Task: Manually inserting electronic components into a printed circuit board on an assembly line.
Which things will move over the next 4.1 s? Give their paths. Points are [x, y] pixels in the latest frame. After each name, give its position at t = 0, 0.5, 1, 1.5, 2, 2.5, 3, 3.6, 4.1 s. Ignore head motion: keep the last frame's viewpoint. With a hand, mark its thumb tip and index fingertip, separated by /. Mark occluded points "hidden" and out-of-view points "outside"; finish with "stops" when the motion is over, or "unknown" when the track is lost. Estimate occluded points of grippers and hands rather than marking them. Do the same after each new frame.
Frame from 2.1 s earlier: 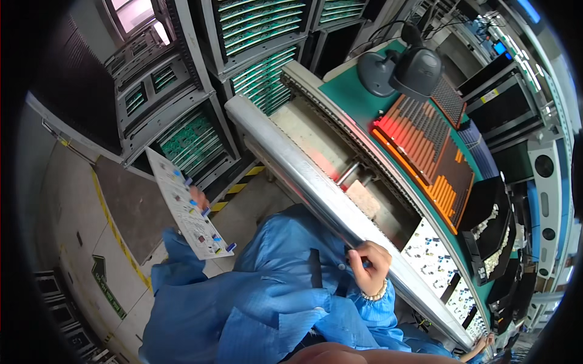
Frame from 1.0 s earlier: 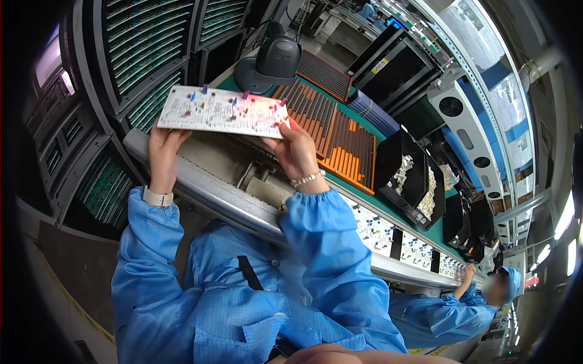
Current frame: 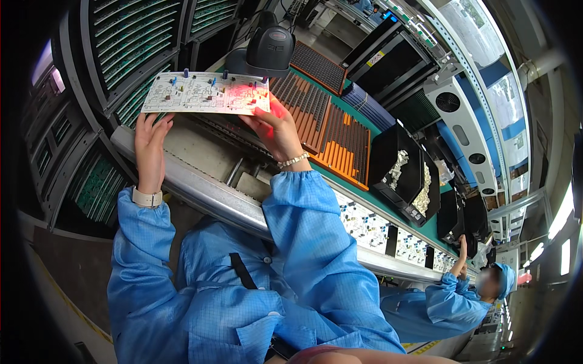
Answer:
white printed circuit board: [208, 94] [236, 93] [244, 93] [261, 88] [287, 94] [289, 109] [242, 168] [244, 171] [243, 175]
left hand: [162, 122]/[156, 102] [179, 126]/[176, 108] [182, 129]/[177, 103] [201, 123]/[198, 91] [228, 122]/[225, 93] [216, 122]/[222, 108] [188, 141]/[190, 133] [194, 146]/[194, 135] [292, 134]/[300, 127]
right hand: [255, 107]/[255, 87] [291, 107]/[290, 93] [302, 107]/[300, 95] [320, 108]/[314, 98] [346, 113]/[338, 103] [351, 120]/[344, 112] [290, 197]/[295, 199] [290, 198]/[301, 197] [316, 161]/[321, 150]

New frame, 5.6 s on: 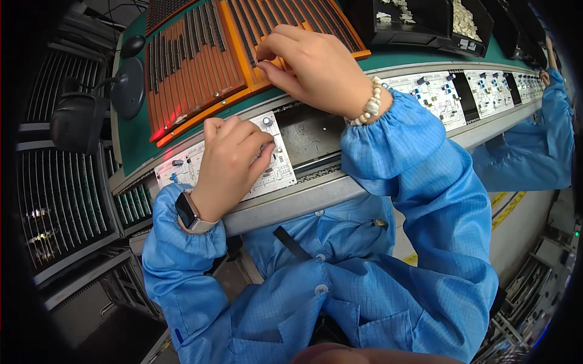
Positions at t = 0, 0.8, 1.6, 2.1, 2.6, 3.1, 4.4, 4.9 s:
small black electronic component: [274, 142] [276, 145] [275, 150] [274, 155] hidden hidden hidden hidden
small black electronic component: [257, 62] [255, 76] [254, 74] [255, 101] [248, 178] stops
left hand: [269, 149]/[269, 141] [270, 156]/[272, 147] [274, 176]/[273, 148] [211, 67]/[217, 50] [224, 61]/[223, 52] [218, 76]/[217, 63] [210, 138]/[209, 129] [212, 137]/[210, 128]
right hand: [265, 66]/[267, 54] [262, 81]/[263, 69] [262, 81]/[266, 69] [265, 101]/[266, 92] [261, 179]/[257, 170] [262, 180]/[259, 173] [278, 176]/[259, 171] [274, 174]/[257, 172]

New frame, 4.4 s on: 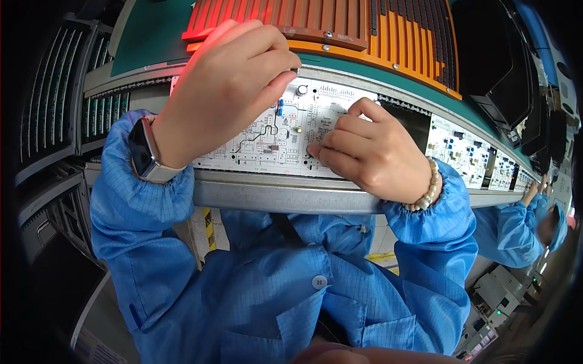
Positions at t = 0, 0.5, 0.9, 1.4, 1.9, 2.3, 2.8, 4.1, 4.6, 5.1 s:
small black electronic component: [309, 152] [307, 156] [311, 155] [321, 154] [325, 156] [328, 157] stops
small black electronic component: [295, 70] [295, 69] [297, 76] [302, 95] [297, 104] [293, 111] [289, 119] [294, 126] hidden hidden
left hand: [282, 77]/[292, 65] [281, 76]/[289, 63] [288, 83]/[289, 73] [288, 101]/[295, 91] [288, 175]/[305, 165] [290, 179]/[301, 167] [274, 124]/[293, 110] [284, 127]/[292, 119] [284, 146]/[294, 127] [293, 79]/[296, 66]
right hand: [336, 162]/[319, 147] [331, 157]/[313, 146] [334, 160]/[313, 147] [351, 164]/[331, 147] [341, 168]/[337, 161] [345, 165]/[353, 160] [375, 107]/[377, 99] [364, 100]/[371, 96] [398, 61]/[387, 45] [412, 41]/[405, 17]

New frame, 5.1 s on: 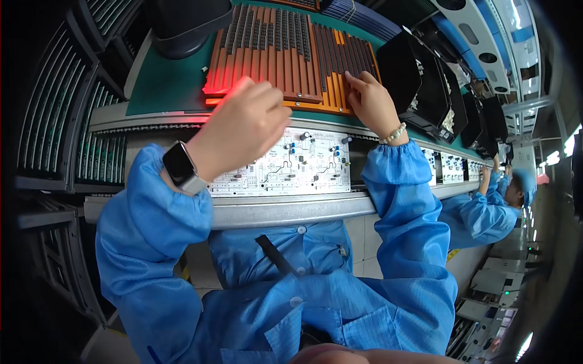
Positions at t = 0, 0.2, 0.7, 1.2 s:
small black electronic component: hidden hidden [349, 92] [302, 164]
left hand: [281, 127]/[282, 119] [258, 86]/[259, 80] [201, 61]/[202, 54] [204, 62]/[202, 57]
right hand: [352, 90]/[345, 74] [355, 92]/[349, 79] [357, 93]/[355, 89] [311, 167]/[309, 159]

